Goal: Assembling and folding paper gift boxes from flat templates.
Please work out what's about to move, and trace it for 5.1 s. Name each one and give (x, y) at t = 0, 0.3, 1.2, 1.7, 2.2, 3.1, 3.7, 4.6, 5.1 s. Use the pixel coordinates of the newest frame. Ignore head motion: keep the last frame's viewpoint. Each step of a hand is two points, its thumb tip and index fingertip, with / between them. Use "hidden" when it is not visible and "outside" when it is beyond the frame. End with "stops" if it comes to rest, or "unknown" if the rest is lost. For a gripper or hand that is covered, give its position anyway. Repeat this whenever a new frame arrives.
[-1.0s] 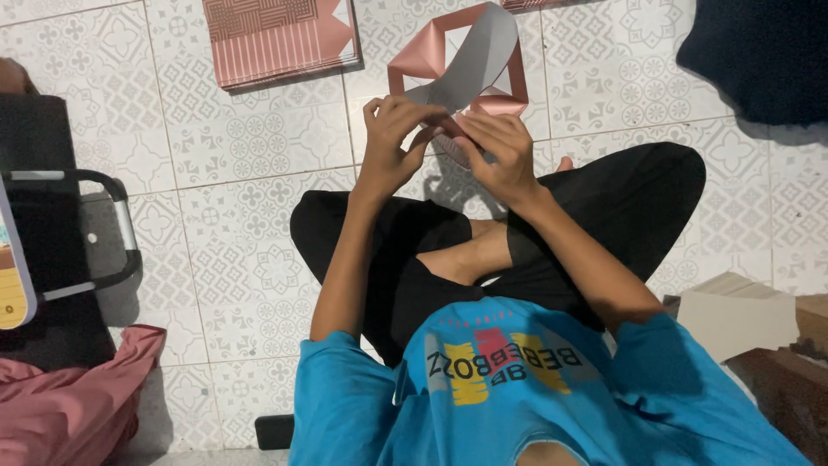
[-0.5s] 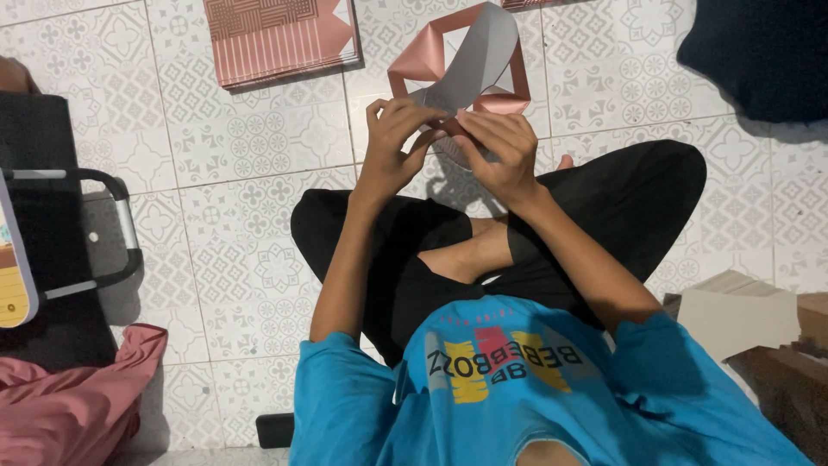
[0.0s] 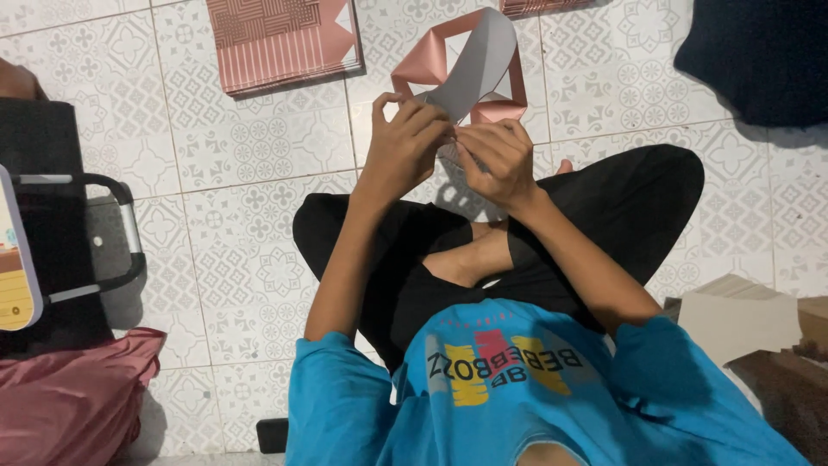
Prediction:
pink patterned paper gift box: (459, 82) (458, 82) (440, 90) (432, 89) (425, 91) (456, 93) (484, 66) (493, 70) (494, 69)
left hand: (448, 133)/(450, 132) (448, 139)/(452, 135) (453, 141)/(449, 149) (449, 143)/(458, 147) (452, 142)/(461, 145) (421, 149)/(440, 141) (472, 143)/(457, 122) (465, 133)/(464, 131) (472, 134)/(469, 135)
right hand: (455, 138)/(451, 136) (460, 138)/(454, 139) (466, 147)/(460, 141) (471, 148)/(462, 142) (473, 149)/(463, 142) (522, 117)/(499, 105) (498, 130)/(492, 128) (484, 126)/(490, 124) (481, 128)/(483, 126)

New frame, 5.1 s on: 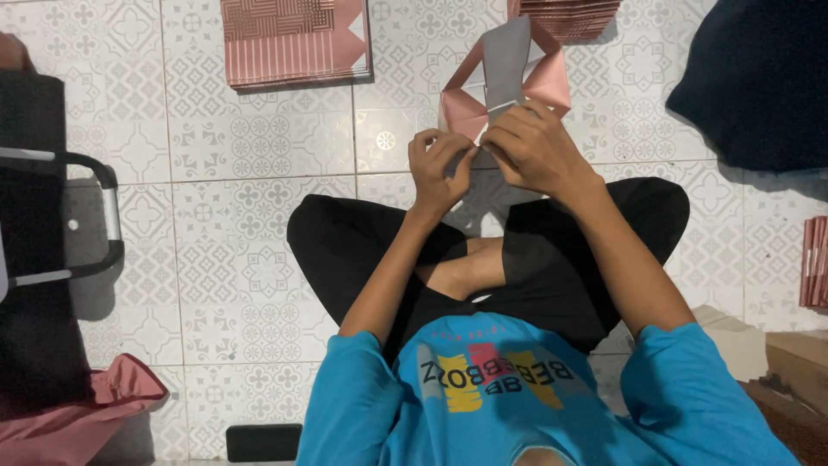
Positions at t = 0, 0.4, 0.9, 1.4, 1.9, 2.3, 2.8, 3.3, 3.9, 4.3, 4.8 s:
pink patterned paper gift box: (505, 88) (503, 88) (518, 92) (519, 100) (513, 98) (484, 121) (443, 136) (444, 143) (457, 142) stops
left hand: (477, 148)/(475, 149) (474, 148)/(470, 147) (466, 152)/(469, 157) (465, 155)/(473, 157) (461, 155)/(461, 153) (476, 166)/(444, 128) (491, 160)/(487, 115) (491, 165)/(490, 121) (514, 170)/(492, 135) (511, 165)/(486, 132) (514, 160)/(489, 132)
right hand: (487, 143)/(490, 141) (493, 141)/(494, 137) (485, 151)/(481, 147) (486, 155)/(490, 149) (483, 141)/(506, 146) (500, 149)/(537, 139) (503, 116)/(502, 115) (514, 91)/(511, 100) (499, 115)/(497, 118) (495, 113)/(491, 113) (495, 108)/(494, 111)

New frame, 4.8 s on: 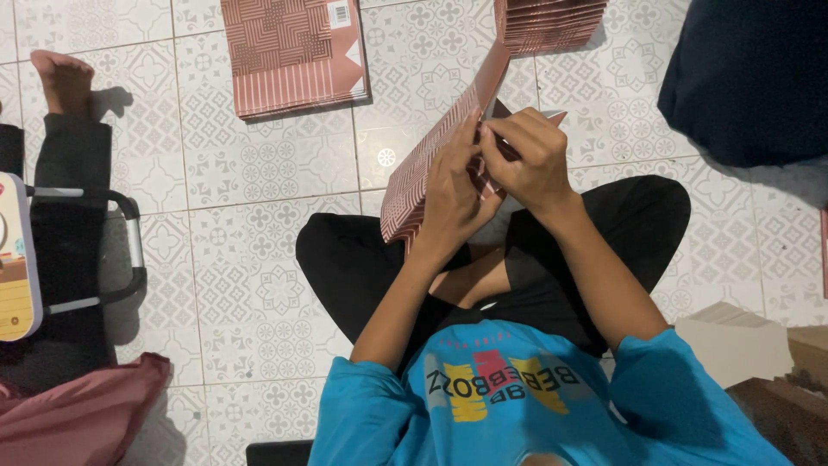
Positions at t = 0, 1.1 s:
left hand: (509, 171)/(481, 145) (497, 173)/(470, 122)

